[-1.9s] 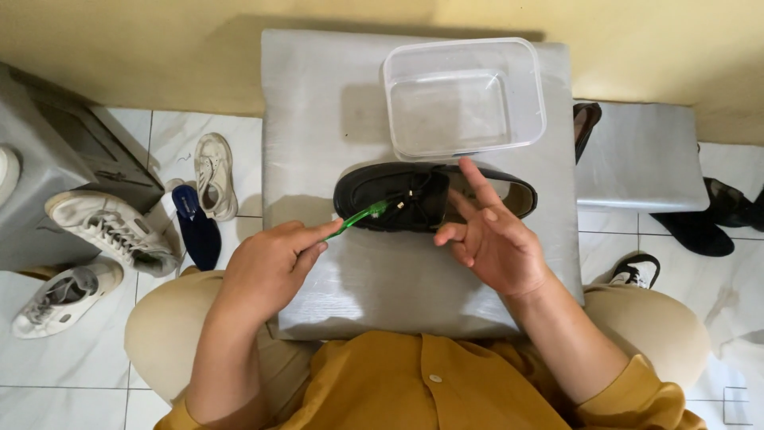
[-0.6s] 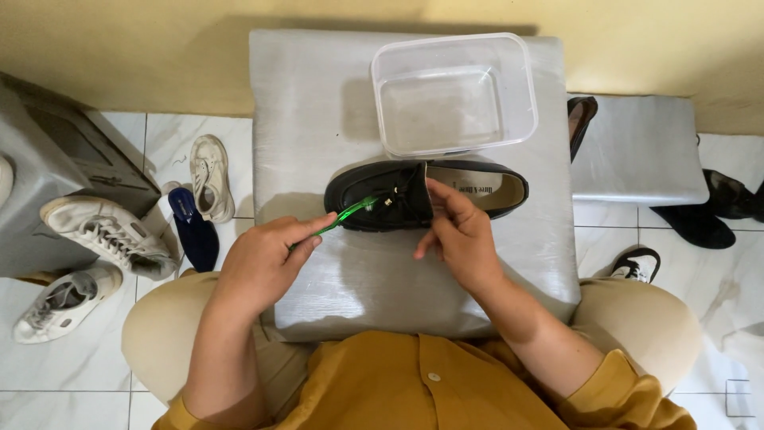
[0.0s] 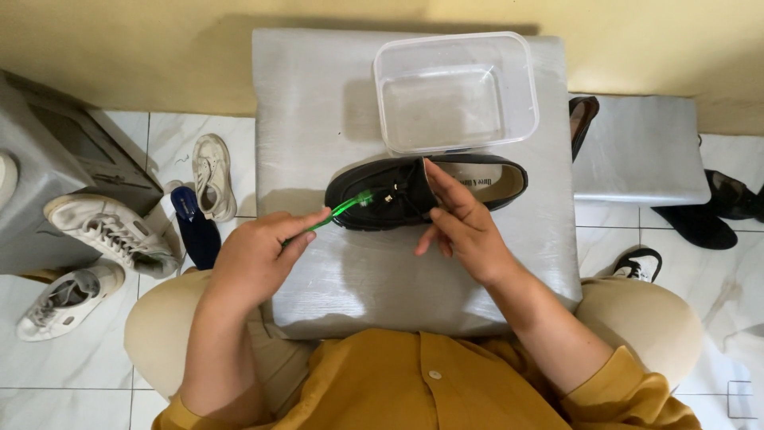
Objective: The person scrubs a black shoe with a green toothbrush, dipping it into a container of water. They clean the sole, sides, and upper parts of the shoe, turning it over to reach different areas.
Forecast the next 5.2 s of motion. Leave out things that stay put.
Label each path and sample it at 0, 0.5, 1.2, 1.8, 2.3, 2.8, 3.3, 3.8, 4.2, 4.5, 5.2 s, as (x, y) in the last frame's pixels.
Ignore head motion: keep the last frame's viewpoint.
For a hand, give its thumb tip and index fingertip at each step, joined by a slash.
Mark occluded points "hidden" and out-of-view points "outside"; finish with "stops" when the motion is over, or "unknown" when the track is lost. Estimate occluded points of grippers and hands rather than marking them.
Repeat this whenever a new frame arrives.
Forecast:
green toothbrush: (334, 214) (326, 194) (317, 201) (336, 216) (347, 212) (327, 245) (302, 201) (300, 199) (292, 224) (283, 214) (363, 271)
left hand: (309, 234)/(327, 213) (300, 228)/(316, 206) (295, 237)/(310, 211) (309, 246)/(329, 223) (326, 240)/(345, 216) (299, 272)/(322, 250) (286, 238)/(297, 211) (285, 232)/(298, 206) (268, 253)/(281, 235) (264, 250)/(274, 230) (350, 303)/(342, 237)
right hand: (439, 212)/(426, 163) (545, 207)/(544, 169) (538, 207)/(551, 182) (540, 210)/(554, 187) (538, 211)/(551, 186) (537, 212)/(549, 188) (536, 211)/(548, 187) (533, 210)/(545, 188) (535, 210)/(544, 188) (535, 211)/(545, 187) (456, 266)/(442, 261)

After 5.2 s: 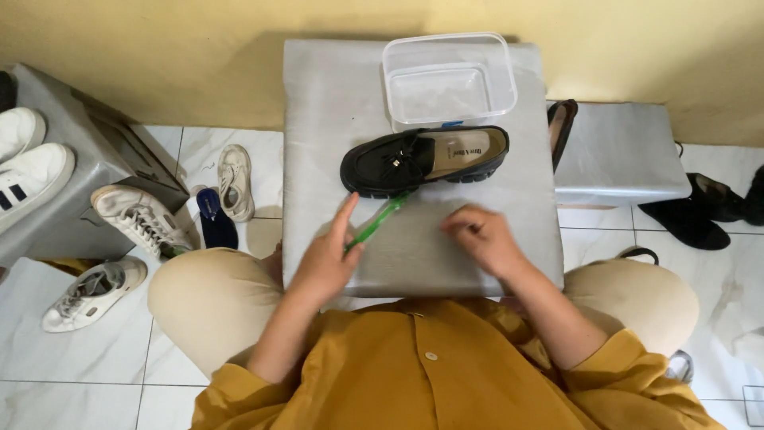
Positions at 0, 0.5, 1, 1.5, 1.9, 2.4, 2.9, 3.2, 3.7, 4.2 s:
black leather loafer: (423, 161) (423, 161) (428, 162) (430, 174) (430, 190) (419, 191) stops
green toothbrush: (374, 225) (448, 237) (460, 244) (496, 203) (467, 211) (445, 217) (427, 226) (501, 163) (478, 164) (464, 180)
left hand: (362, 252)/(355, 195) (371, 255)/(365, 205) (379, 213)/(360, 134) (392, 237)/(369, 175) (396, 247)/(368, 218) (374, 238)/(359, 225) (371, 231)/(358, 205) (369, 230)/(357, 203) stops
right hand: (456, 230)/(444, 225) (446, 243)/(433, 224) (465, 260)/(444, 223) (512, 226)/(499, 211) (488, 228)/(475, 208) (475, 235)/(462, 223) (463, 236)/(449, 233) (522, 195)/(513, 171) (503, 187)/(490, 180) (494, 206)/(482, 196)

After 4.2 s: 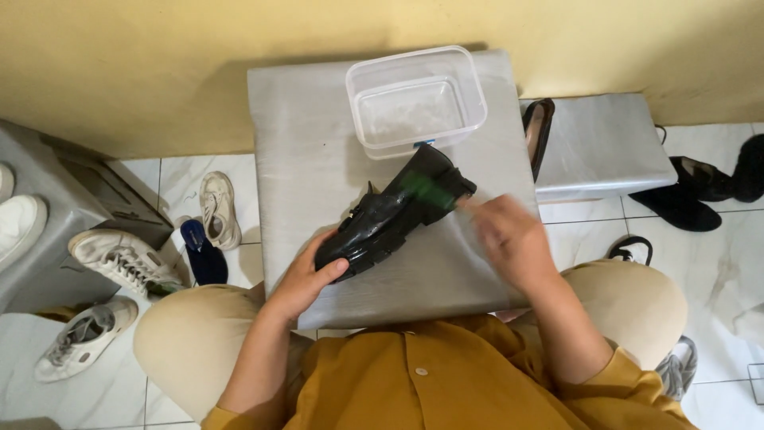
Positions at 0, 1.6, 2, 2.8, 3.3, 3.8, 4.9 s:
green toothbrush: (445, 199) (471, 181) (482, 179) (458, 188) (466, 184) (469, 191) (484, 181)
left hand: (354, 260)/(340, 227) outside/(516, 354) unknown
right hand: (478, 223)/(465, 215) (494, 202)/(483, 182) (504, 198)/(494, 180) (479, 214)/(466, 198) (485, 209)/(472, 190) (486, 224)/(474, 199) (500, 215)/(485, 191)

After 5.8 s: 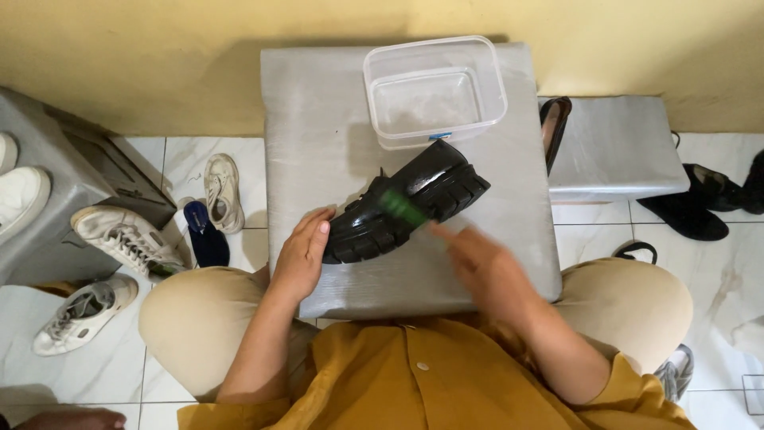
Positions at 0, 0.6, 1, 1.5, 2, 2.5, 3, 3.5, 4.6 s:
green toothbrush: (424, 222) (411, 243) (394, 274) (414, 231) (401, 272) (405, 253) (518, 179) (507, 196) (505, 220)
right hand: (450, 260)/(433, 241) (448, 270)/(422, 248) (439, 284)/(406, 263) (448, 269)/(420, 244) (443, 282)/(408, 267) (444, 276)/(414, 257) (533, 217)/(516, 191) (532, 223)/(516, 197) (530, 239)/(512, 218)

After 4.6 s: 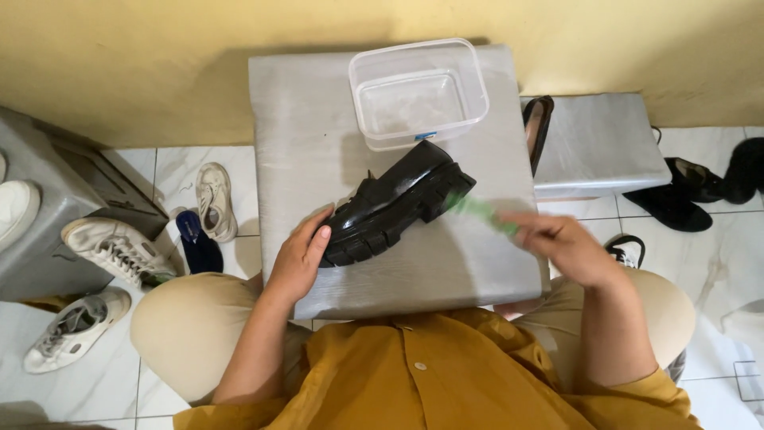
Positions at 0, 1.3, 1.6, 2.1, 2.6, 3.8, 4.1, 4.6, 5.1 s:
black leather loafer: (396, 207) (396, 206) (396, 207) (396, 206) (396, 205) (395, 206) (394, 206) (399, 224) (401, 202)
green toothbrush: (492, 216) (460, 242) (464, 236) (457, 236) (462, 225) (465, 227) (462, 228) (469, 218) (444, 212)
left hand: (327, 225)/(333, 208) (327, 225)/(333, 208) (326, 225)/(333, 208) (327, 225)/(333, 208) (327, 224)/(333, 209) (327, 225)/(333, 208) (339, 240)/(329, 199) (349, 254)/(340, 222) (341, 226)/(345, 221)
right hand: (517, 233)/(499, 214) (487, 249)/(465, 232) (490, 246)/(470, 232) (490, 248)/(467, 236) (488, 244)/(468, 230) (488, 242)/(469, 229) (487, 243)/(467, 230) (488, 238)/(471, 219) (460, 237)/(448, 215)

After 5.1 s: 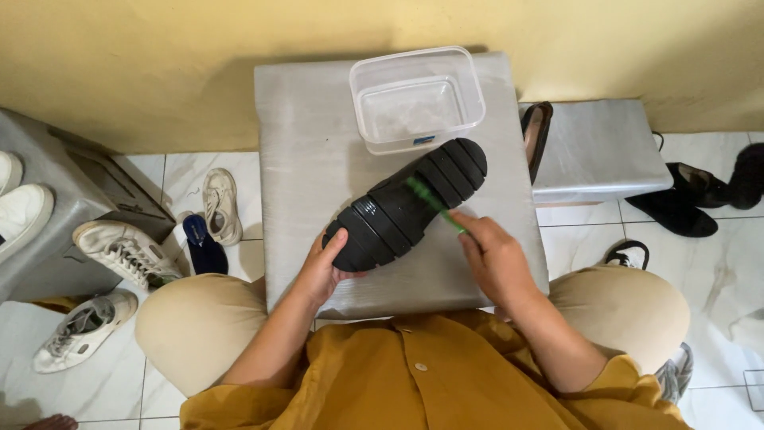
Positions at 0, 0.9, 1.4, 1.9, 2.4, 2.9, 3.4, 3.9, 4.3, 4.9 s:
black leather loafer: (405, 204) (402, 203) (400, 199) (399, 199) (401, 199) (406, 205) (413, 213) (416, 216) (422, 218) (408, 215)
green toothbrush: (446, 214) (447, 235) (450, 232) (476, 223) (458, 234) (454, 210) (436, 225) (454, 226) (506, 216) (443, 109)
left hand: (346, 227)/(350, 223) (340, 222)/(347, 224) (339, 221)/(348, 223) (339, 221)/(348, 224) (339, 222)/(349, 224) (349, 229)/(350, 221) (361, 237)/(354, 220) (369, 249)/(358, 221) (350, 244)/(382, 232) (324, 224)/(302, 190)
right hand: (463, 238)/(451, 217) (470, 252)/(452, 231) (472, 248)/(455, 228) (494, 244)/(477, 224) (483, 248)/(465, 230) (466, 236)/(454, 216) (457, 241)/(441, 218) (469, 256)/(456, 231) (526, 248)/(514, 228) (469, 113)/(463, 112)

